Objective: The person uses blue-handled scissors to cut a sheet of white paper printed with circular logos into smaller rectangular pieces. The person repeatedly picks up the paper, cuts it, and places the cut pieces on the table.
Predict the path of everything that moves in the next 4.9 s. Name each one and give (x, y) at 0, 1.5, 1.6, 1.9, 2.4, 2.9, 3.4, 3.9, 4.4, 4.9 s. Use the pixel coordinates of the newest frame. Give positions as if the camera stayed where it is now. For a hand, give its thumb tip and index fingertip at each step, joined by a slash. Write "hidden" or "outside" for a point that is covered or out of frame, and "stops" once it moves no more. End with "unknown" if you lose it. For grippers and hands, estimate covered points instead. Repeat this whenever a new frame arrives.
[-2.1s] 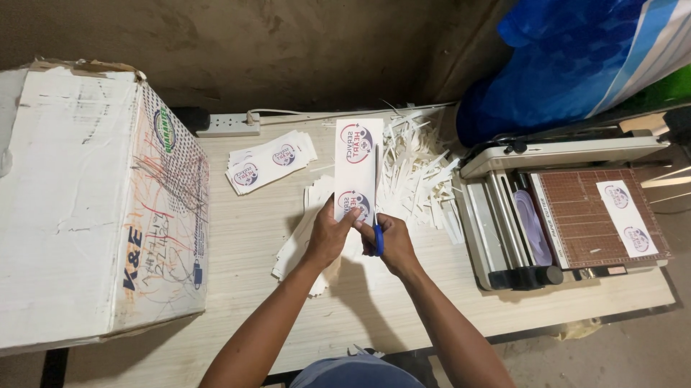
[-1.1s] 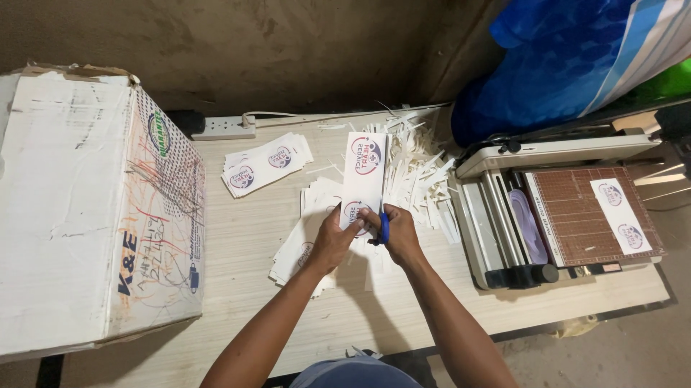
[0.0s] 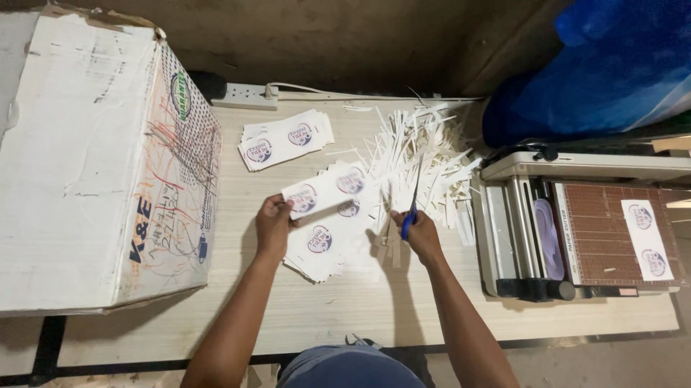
blue-handled scissors: (413, 207) (400, 220) (400, 220) (400, 219) (399, 220) (399, 221) (405, 226) (428, 220) (428, 200) (382, 221)
white paper sheet with two round logos: (326, 191) (288, 139) stops
white paper sheet with two round logos: (333, 224) (333, 224) (333, 224) (333, 224) (333, 224) (334, 222) (333, 211) (375, 211) (353, 197) (306, 160)
left hand: (293, 203)/(293, 200) (340, 246)/(333, 225) (342, 252)/(333, 225) (339, 253)/(333, 226) (315, 264)/(326, 246) (318, 263)/(325, 249) (310, 233)/(311, 227) (339, 238)/(343, 230) (360, 234)/(354, 204) (357, 171)/(355, 162)
right hand: (393, 213)/(399, 221) (394, 237)/(407, 239) (400, 238)/(408, 238) (394, 237)/(408, 240) (391, 237)/(407, 240) (392, 239)/(408, 241) (389, 233)/(391, 240) (421, 216)/(410, 221) (400, 213)/(398, 211) (360, 243)/(363, 236)

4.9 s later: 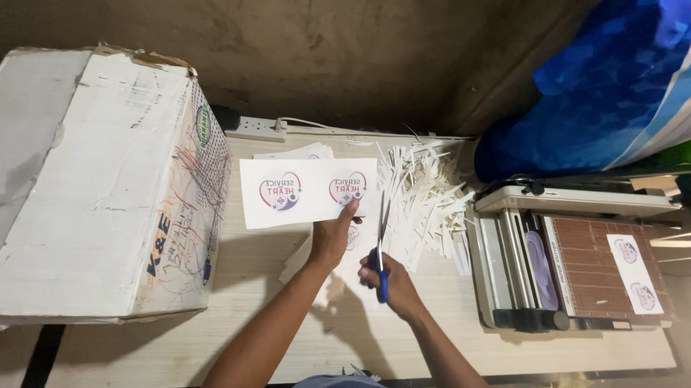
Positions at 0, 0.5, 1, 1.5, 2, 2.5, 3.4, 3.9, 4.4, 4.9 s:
blue-handled scissors: (380, 250) (374, 249) (377, 250) (391, 240) (393, 241) (426, 228) (375, 255) (381, 248) (382, 249) (388, 245)
white paper sheet with two round logos: (311, 191) (316, 191) (320, 191) (336, 200) (339, 202) (363, 203) (352, 154) (363, 153) (365, 154) (375, 168)
left hand: (358, 202)/(356, 194) (363, 201)/(359, 190) (367, 202)/(366, 192) (382, 216)/(380, 207) (384, 218)/(382, 208) (369, 246)/(375, 230) (358, 201)/(353, 191) (367, 200)/(364, 189) (369, 201)/(366, 192) (373, 215)/(372, 207)
right hand: (359, 270)/(362, 264) (355, 265)/(358, 266) (358, 262)/(364, 271) (371, 253)/(374, 258) (373, 250)/(378, 263) (400, 237)/(402, 236) (357, 274)/(361, 274) (363, 264)/(366, 269) (363, 262)/(370, 273) (368, 258)/(374, 264)

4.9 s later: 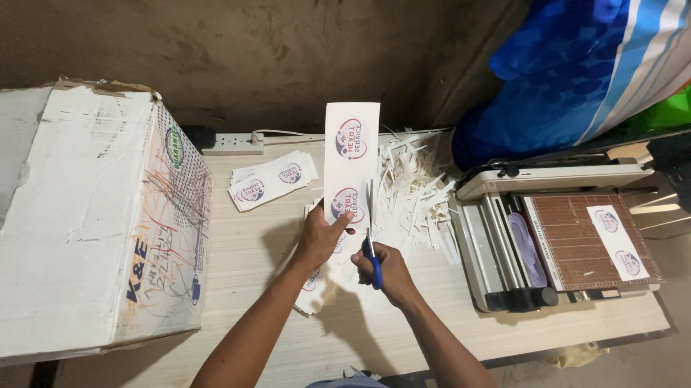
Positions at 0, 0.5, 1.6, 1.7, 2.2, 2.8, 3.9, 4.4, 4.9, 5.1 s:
blue-handled scissors: (370, 240) (369, 239) (382, 224) (384, 221) (383, 222) (397, 220) (396, 214) (359, 252) (363, 248) (365, 247)
white paper sheet with two round logos: (350, 167) (347, 168) (359, 187) (361, 188) (360, 192) (376, 204) (323, 223) (302, 199) (308, 199) (310, 197)
left hand: (351, 213)/(350, 205) (352, 215)/(348, 208) (358, 234)/(359, 224) (360, 235)/(360, 225) (361, 240)/(360, 228) (373, 248)/(372, 230) (363, 238)/(359, 224) (341, 203)/(339, 196) (347, 203)/(345, 198) (349, 204)/(347, 198)
right hand: (352, 256)/(359, 261) (351, 253)/(358, 263) (360, 236)/(363, 241) (362, 232)/(365, 237) (362, 233)/(364, 239) (377, 225)/(379, 231) (373, 232)/(375, 232) (342, 270)/(346, 270) (346, 261)/(353, 269) (347, 261)/(355, 270)

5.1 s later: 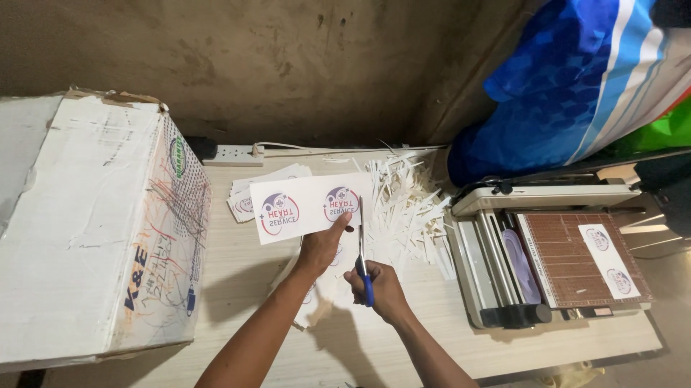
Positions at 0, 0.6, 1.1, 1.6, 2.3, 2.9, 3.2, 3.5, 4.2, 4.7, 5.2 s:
blue-handled scissors: (363, 259) (377, 253) (384, 255) (404, 235) (360, 265) (364, 261) (365, 260) (368, 253) (370, 248) (374, 244) (380, 238)
white paper sheet with two round logos: (311, 208) (331, 223) (335, 217) (358, 213) (333, 177) (342, 175) (346, 176) (349, 185) (351, 192) (354, 199) (361, 207)
left hand: (349, 215)/(347, 210) (366, 229)/(363, 221) (371, 233)/(368, 229) (364, 247)/(366, 235) (339, 211)/(334, 196) (345, 210)/(342, 195) (348, 212)/(346, 198) (353, 221)/(352, 204) (353, 227)/(353, 214) (356, 232)/(354, 221) (362, 242)/(360, 232)
right hand: (345, 272)/(353, 281) (358, 266)/(364, 275) (366, 265)/(371, 274) (383, 247)/(387, 247) (344, 283)/(348, 284) (348, 275)/(354, 283) (348, 274)/(355, 282) (350, 266)/(356, 272) (351, 260)/(357, 267) (354, 254)/(362, 265) (359, 245)/(359, 254)

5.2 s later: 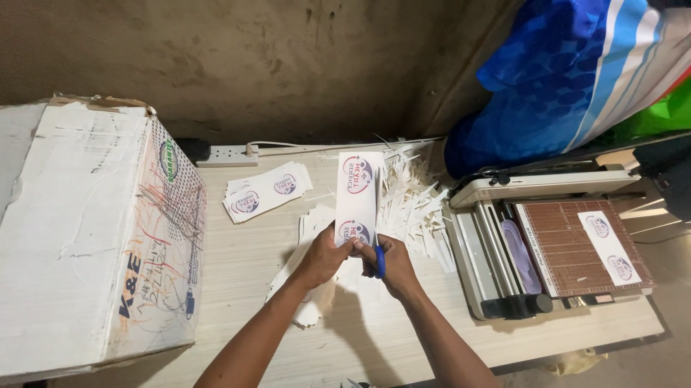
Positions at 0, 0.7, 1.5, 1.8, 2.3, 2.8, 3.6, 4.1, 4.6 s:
blue-handled scissors: (377, 234) (388, 237) (409, 231) (424, 216) (402, 227) (385, 267) stops
white paper sheet with two round logos: (356, 203) (367, 215) (376, 228) (368, 248) (334, 238) (266, 210) (263, 194) stops
left hand: (358, 238)/(357, 228) (366, 253)/(367, 239) (373, 261)/(372, 245) (348, 274)/(345, 252) (299, 248)/(299, 243) (239, 230)/(238, 227) (271, 226)/(267, 219) (344, 253)/(338, 235) (349, 261)/(350, 236)
right hand: (356, 242)/(357, 250) (368, 242)/(368, 246) (392, 238)/(391, 245) (402, 226)/(406, 222) (382, 240)/(386, 236) (373, 280)/(388, 283) (379, 280)/(394, 283) stops

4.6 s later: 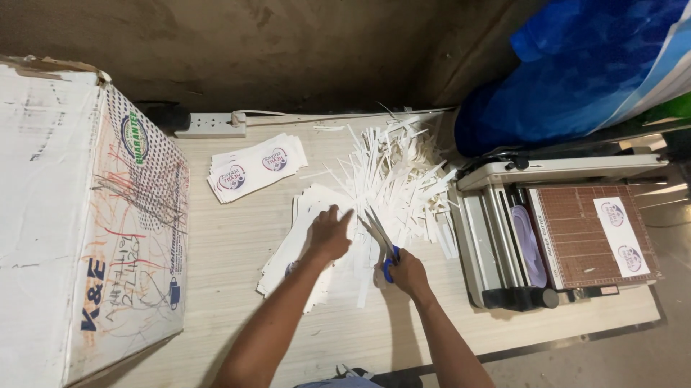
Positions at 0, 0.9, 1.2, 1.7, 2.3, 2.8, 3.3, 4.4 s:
blue-handled scissors: (388, 246) (389, 242) (388, 241) (388, 241) (394, 239) (385, 235) (413, 221) (360, 250)
white paper sheet with two round logos: (304, 247) (312, 256) (317, 251) (318, 249) (316, 251) (333, 252) (335, 237) (290, 208)
left hand: (349, 242)/(351, 215) (323, 251)/(319, 244) (320, 241)/(315, 243) (327, 247)/(311, 248) (320, 249)/(316, 243) (327, 251)/(329, 250) (289, 225)/(277, 213) (342, 204)/(338, 192)
right hand: (383, 263)/(394, 265) (386, 262)/(396, 264) (387, 260)/(396, 260) (386, 261)/(396, 262) (378, 252)/(385, 258) (370, 240)/(367, 248) (389, 237)/(395, 240) (341, 273)/(345, 271)

